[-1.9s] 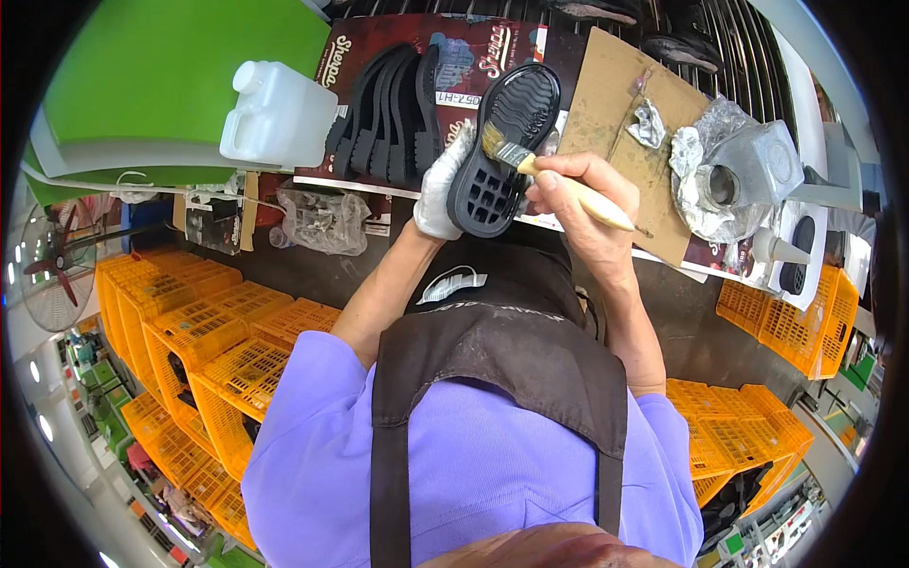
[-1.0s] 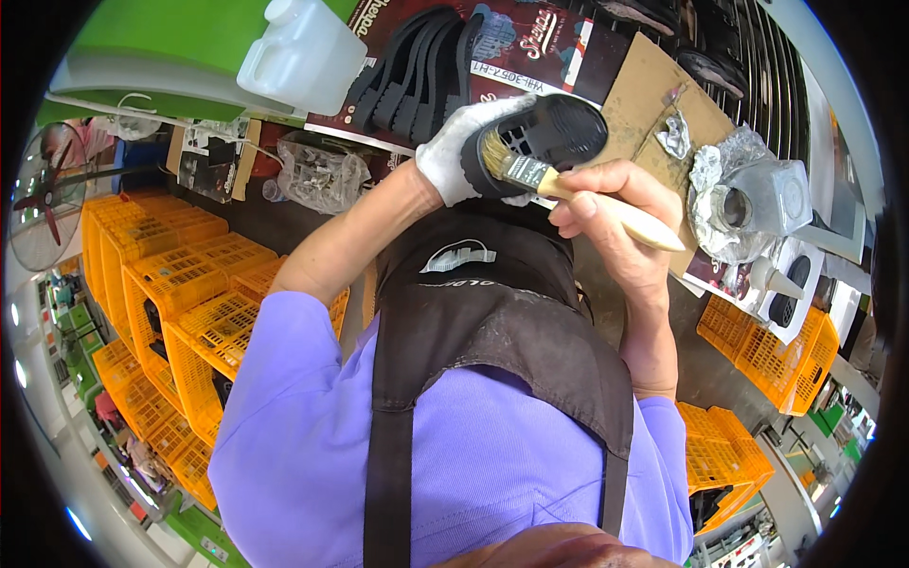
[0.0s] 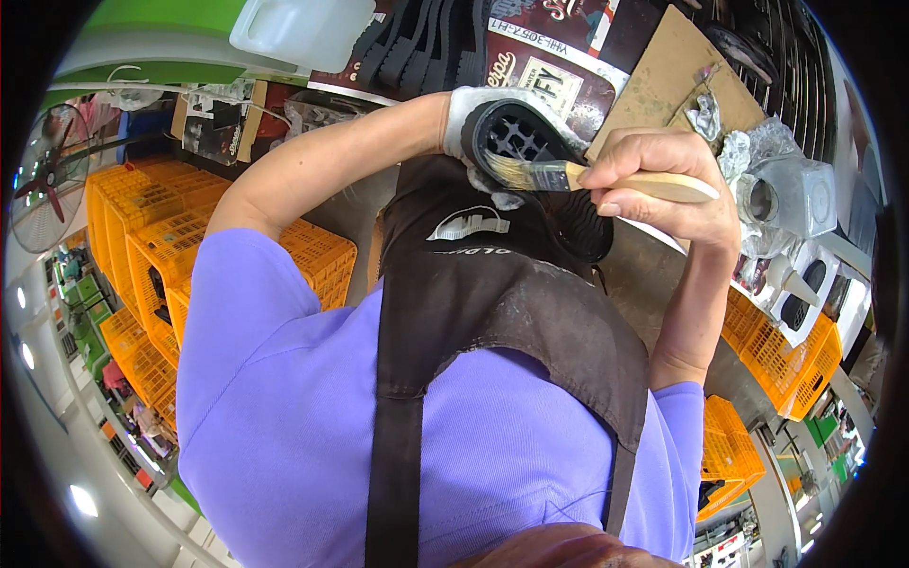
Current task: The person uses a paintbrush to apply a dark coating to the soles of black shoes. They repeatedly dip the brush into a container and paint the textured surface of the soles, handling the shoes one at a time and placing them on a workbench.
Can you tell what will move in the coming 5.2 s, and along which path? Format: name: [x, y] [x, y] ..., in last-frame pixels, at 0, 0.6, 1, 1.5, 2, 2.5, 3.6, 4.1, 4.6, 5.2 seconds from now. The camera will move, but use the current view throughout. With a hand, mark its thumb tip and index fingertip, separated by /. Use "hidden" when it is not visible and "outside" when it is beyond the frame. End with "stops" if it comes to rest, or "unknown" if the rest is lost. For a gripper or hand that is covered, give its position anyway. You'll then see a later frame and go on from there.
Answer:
wooden-handled paintbrush: [599, 177] [719, 168] [658, 170] [599, 152] [615, 113] [674, 110] [595, 131] [610, 116] [633, 103] [596, 175]
black rubber shoe sole: [543, 173] [538, 77] [535, 102] [561, 125] [570, 166] [540, 114] [519, 105] [511, 123] [518, 123] [522, 97]
left hand: [518, 186]/[568, 157] [576, 116]/[585, 69] [610, 149]/[619, 122] [600, 195]/[598, 182] [578, 219]/[607, 187] [501, 74]/[567, 114] [470, 70]/[530, 89] [460, 64]/[537, 109] [482, 94]/[532, 108] [493, 74]/[546, 78]
right hand: [607, 211]/[591, 184] [733, 177]/[720, 163] [664, 166]/[661, 159] [599, 139]/[587, 134] [597, 102]/[592, 108] [672, 110]/[659, 106] [577, 138]/[575, 116] [607, 135]/[595, 115] [616, 100]/[616, 92] [588, 175]/[584, 159]

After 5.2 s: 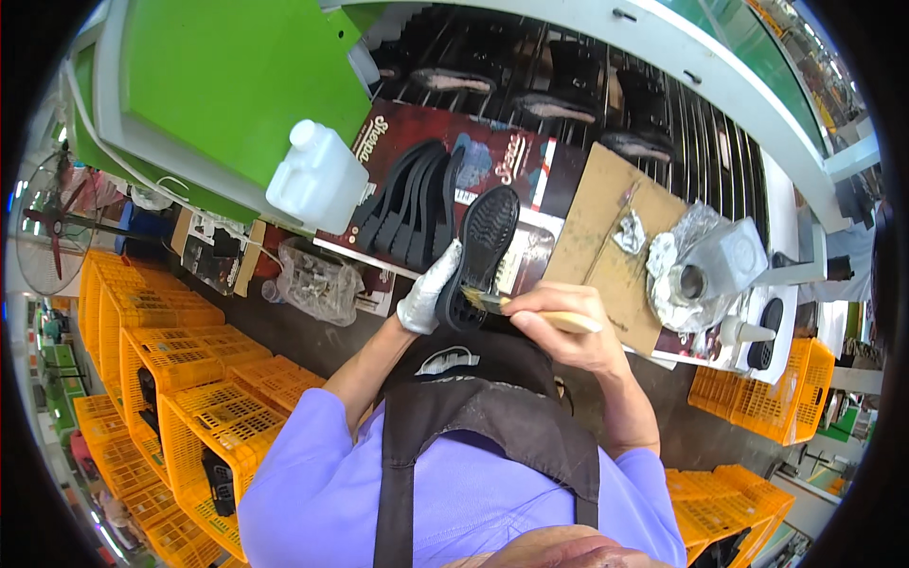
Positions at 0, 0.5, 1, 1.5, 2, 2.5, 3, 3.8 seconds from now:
wooden-handled paintbrush: [530, 310] [635, 263] [596, 282] [596, 288] [704, 310] [715, 289] [706, 309] [722, 303]
black rubber shoe sole: [479, 258] [468, 195] hidden hidden hidden hidden hidden hidden
black rubber shoe sole: [446, 196] [446, 196] [446, 196] [446, 196] [445, 170] [519, 213] [567, 248] [525, 215]
left hand: [457, 244]/[495, 240] [417, 187]/[482, 198] outside [474, 228]/[444, 204] [412, 201]/[413, 191] [472, 221]/[509, 210] [528, 235]/[570, 254] [556, 255]/[552, 202]
right hand: [524, 311]/[520, 300] [640, 265]/[627, 258] [599, 277]/[589, 276] [599, 283]/[590, 279] [701, 301]/[701, 297] [711, 275]/[710, 283] [708, 296]/[702, 303] [722, 304]/[719, 299]

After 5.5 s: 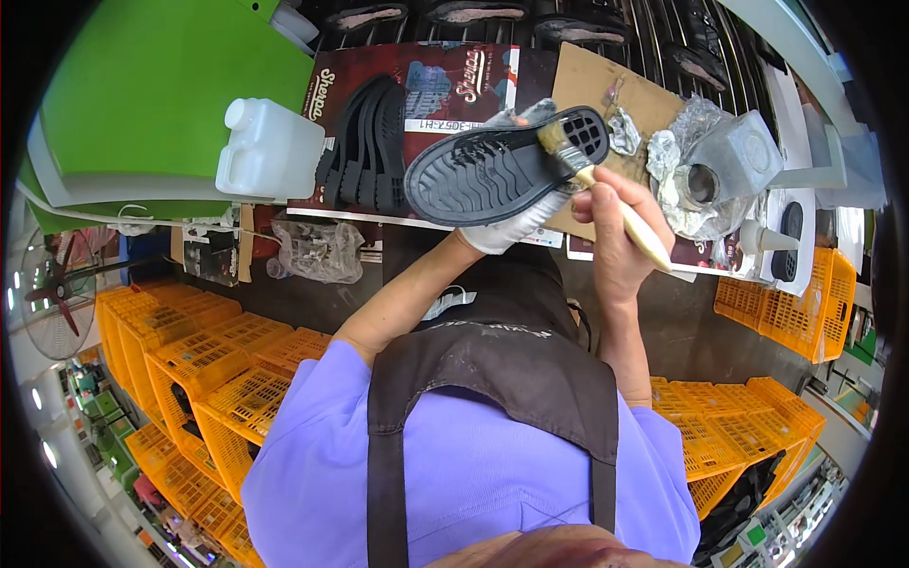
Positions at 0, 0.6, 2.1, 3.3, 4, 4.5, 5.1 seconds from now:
wooden-handled paintbrush: [601, 192] [531, 209] [556, 165] [525, 213] [510, 215] [509, 217] [566, 207]
black rubber shoe sole: [506, 168] [523, 170] [496, 205] [473, 166] [483, 203] [492, 230] [478, 213]
left hand: [567, 196]/[558, 136] [557, 217]/[553, 179] [460, 192]/[506, 200] [441, 148]/[483, 136] [477, 189]/[504, 177] [487, 230]/[504, 220] [465, 174]/[497, 210]
right hand: [599, 186]/[600, 170] [524, 203]/[517, 188] [546, 160]/[538, 153] [511, 213]/[503, 203] [500, 219]/[492, 208] [509, 236]/[496, 219] [571, 222]/[559, 213]

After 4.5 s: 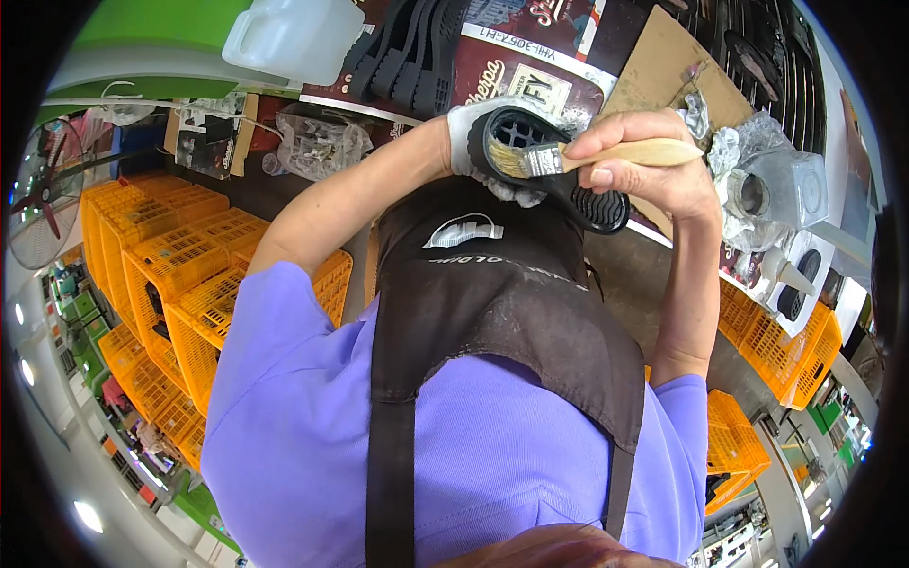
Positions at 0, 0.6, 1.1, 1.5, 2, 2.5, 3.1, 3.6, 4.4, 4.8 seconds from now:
wooden-handled paintbrush: [594, 156] [649, 168] [674, 163] [609, 155] [579, 152] [603, 109] [611, 113] [624, 103] [631, 63] [545, 181]
black rubber shoe sole: [547, 165] [544, 141] [515, 91] [537, 107] [547, 115] [560, 165] [523, 105] [520, 122] [518, 111] [504, 107]
left hand: [543, 162]/[561, 157] [541, 93]/[566, 144] [603, 136]/[584, 49] [576, 145]/[578, 142] [569, 159]/[554, 166] [552, 234]/[590, 186] [474, 75]/[544, 96] [472, 76]/[549, 120] [481, 93]/[535, 120] [445, 68]/[515, 80]
right hand: [591, 178]/[576, 153] [650, 185]/[638, 172] [682, 157]/[673, 140] [600, 150]/[592, 134] [556, 141]/[548, 124] [585, 111]/[570, 103] [603, 124]/[596, 94] [619, 109]/[611, 86] [620, 61]/[609, 52] [553, 208]/[524, 185]

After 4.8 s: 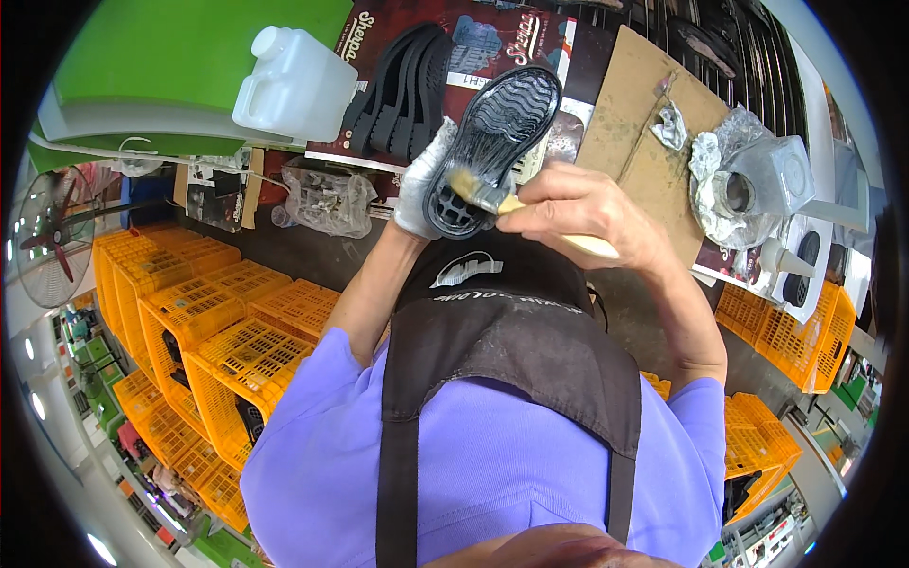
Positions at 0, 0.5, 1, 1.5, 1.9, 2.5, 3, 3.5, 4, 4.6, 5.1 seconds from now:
wooden-handled paintbrush: [530, 216] [526, 190] [567, 96] [622, 164] [708, 165] [670, 201] [714, 215] [751, 203] [755, 225] [749, 225] [772, 227]
black rubber shoe sole: [490, 151] [491, 147] [490, 146] [482, 131] hidden hidden hidden hidden hidden hidden hidden
black rubber shoe sole: [429, 94] [429, 94] [429, 94] [429, 94] [429, 94] [429, 94] [431, 74] [423, 84] [450, 70] [554, 109] [533, 104]
left hand: [432, 121]/[497, 123] [448, 120]/[504, 122] [446, 131]/[505, 145] [434, 118]/[494, 123] unknown
right hand: [541, 239]/[511, 222] [520, 200]/[505, 181] [558, 93]/[545, 97] [614, 185]/[609, 160] [717, 183]/[704, 157] [671, 204]/[662, 189] [707, 213]/[706, 198] [743, 187]/[745, 191] [755, 213]/[751, 215] [743, 232]/[742, 220] [772, 231]/[771, 218]

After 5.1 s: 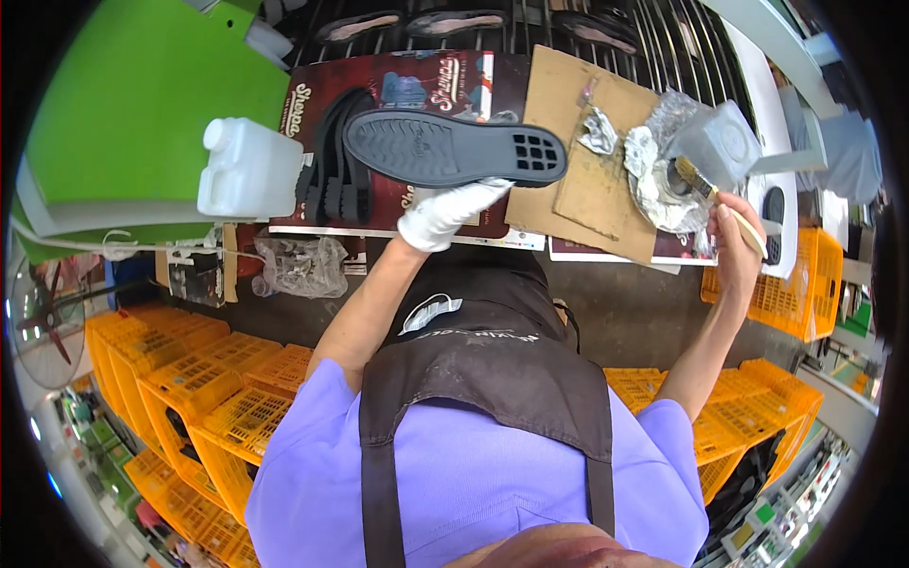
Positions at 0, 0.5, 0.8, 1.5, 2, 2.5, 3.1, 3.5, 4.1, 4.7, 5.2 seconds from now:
wooden-handled paintbrush: [720, 203] [579, 209] [507, 227] [603, 174] [508, 220] [492, 219] [523, 166] [524, 158] [497, 197] [486, 226] [483, 231]
black rubber shoe sole: [454, 151] [465, 168] [476, 175] [468, 176] [475, 178] [492, 189] [493, 223] [472, 208] [448, 191] [434, 186] [455, 213]
left hand: [499, 185]/[488, 128] [536, 198]/[501, 128] [534, 208]/[516, 145] [529, 197]/[520, 147] [497, 180]/[501, 141] [520, 246]/[524, 213] [498, 275]/[521, 246] [451, 216]/[491, 217] [406, 182]/[461, 178] [407, 162]/[447, 144] [459, 216]/[473, 178]
right hand: [720, 208]/[717, 195] [572, 216]/[580, 190] [486, 236]/[495, 216] [596, 172]/[602, 154] [491, 220]/[504, 198] [476, 225]/[477, 200] [511, 173]/[507, 157] [511, 164]/[506, 150] [486, 209]/[479, 191] [474, 237]/[465, 219] [479, 249]/[464, 227]

